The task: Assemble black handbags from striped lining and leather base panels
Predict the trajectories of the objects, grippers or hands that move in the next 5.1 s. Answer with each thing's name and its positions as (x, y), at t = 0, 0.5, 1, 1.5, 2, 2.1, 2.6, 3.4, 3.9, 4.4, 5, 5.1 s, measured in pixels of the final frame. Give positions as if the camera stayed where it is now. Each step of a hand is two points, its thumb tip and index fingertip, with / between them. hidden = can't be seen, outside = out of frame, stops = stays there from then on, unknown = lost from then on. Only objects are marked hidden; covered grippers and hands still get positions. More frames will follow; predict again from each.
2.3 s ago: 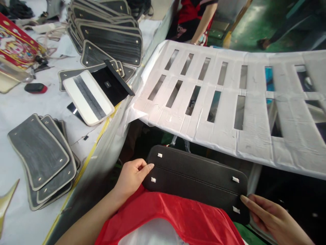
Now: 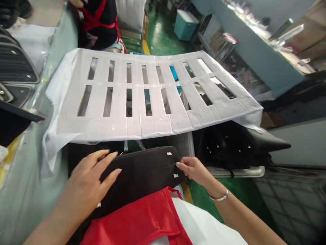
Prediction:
black leather handbag: (135, 177) (146, 175) (148, 175) (149, 173) (149, 173) (150, 172) (151, 172) (153, 183) (147, 176) (147, 180) (143, 181) (142, 180)
right hand: (175, 163)/(184, 169) (178, 160)/(187, 171) (179, 162)/(184, 170) (179, 162)/(183, 169) (179, 160)/(184, 168) (179, 161)/(185, 169) (180, 162)/(186, 170) (183, 177)/(187, 190) (184, 184)/(186, 194) (188, 191)/(185, 196) (186, 184)/(184, 191) (189, 181)/(188, 187)

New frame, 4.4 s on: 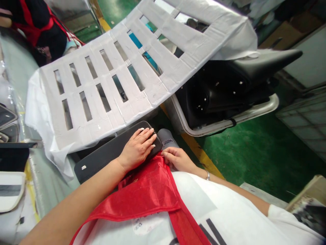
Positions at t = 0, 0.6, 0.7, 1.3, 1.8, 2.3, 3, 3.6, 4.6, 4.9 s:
black leather handbag: (116, 157) (115, 158) (113, 158) (122, 154) (120, 156) (113, 161) (111, 171) (99, 168) (101, 170) (105, 174)
left hand: (153, 146)/(157, 136) (157, 148)/(157, 134) (157, 149)/(158, 135) (117, 151)/(104, 139) (110, 150)/(107, 144) (94, 152)/(95, 148) (67, 186)/(75, 179) (70, 170)/(72, 177) (71, 174)/(70, 175) (76, 188)/(73, 185)
right hand: (161, 153)/(163, 158) (160, 148)/(163, 154) (162, 144)/(165, 150) (147, 133)/(146, 121) (136, 128)/(139, 123) (104, 155)/(108, 141) (81, 165)/(82, 156) (70, 165)/(80, 163) (68, 173)/(87, 165) (69, 175)/(88, 163)

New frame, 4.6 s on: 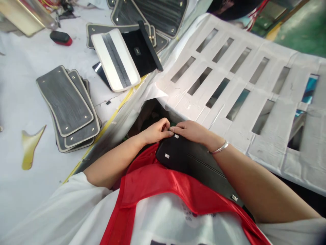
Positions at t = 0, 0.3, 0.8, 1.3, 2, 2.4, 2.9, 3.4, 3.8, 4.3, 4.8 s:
black leather handbag: (199, 167) (195, 171) (196, 176) (199, 171) (200, 167) (192, 168) (192, 173) (209, 171) (209, 164) (206, 160) (204, 162)
left hand: (175, 134)/(169, 129) (167, 147)/(164, 139) (161, 149)/(159, 143) (172, 152)/(160, 154) (168, 143)/(160, 150) (167, 145)/(158, 150) (161, 155)/(154, 160) (173, 147)/(178, 138) (197, 154)/(200, 133) (201, 139)/(194, 135) (208, 149)/(206, 140)
right hand: (170, 127)/(177, 135) (168, 129)/(177, 132) (164, 129)/(171, 124) (168, 124)/(171, 123) (167, 121)/(171, 126) (166, 140)/(164, 130) (165, 139)/(163, 128) (183, 169)/(185, 151) (194, 161)/(204, 143) (206, 141)/(207, 143) (218, 150)/(219, 147)

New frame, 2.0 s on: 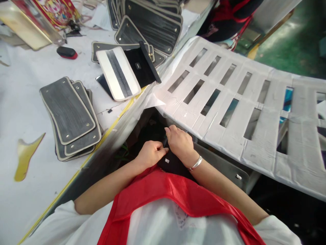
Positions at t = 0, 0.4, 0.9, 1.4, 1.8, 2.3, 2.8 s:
black leather handbag: (199, 171) (191, 174) (192, 178) (207, 176) (206, 169) (204, 165) (201, 168)
left hand: (168, 149)/(160, 156) (167, 151)/(158, 156) (162, 161)/(155, 167) (173, 153)/(177, 144) (194, 159)/(196, 140) (198, 145)/(191, 141) (205, 155)/(203, 146)
right hand: (166, 129)/(170, 133) (166, 146)/(163, 137) (164, 146)/(162, 135) (182, 175)/(184, 157) (192, 167)/(200, 149) (202, 147)/(203, 149) (214, 155)/(214, 152)

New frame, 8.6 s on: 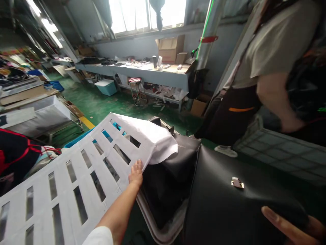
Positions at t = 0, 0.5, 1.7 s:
white slotted cover board: (79, 180) (58, 185) (62, 182)
left hand: (139, 174)/(140, 161) (79, 146)/(79, 132) (112, 163)/(114, 148)

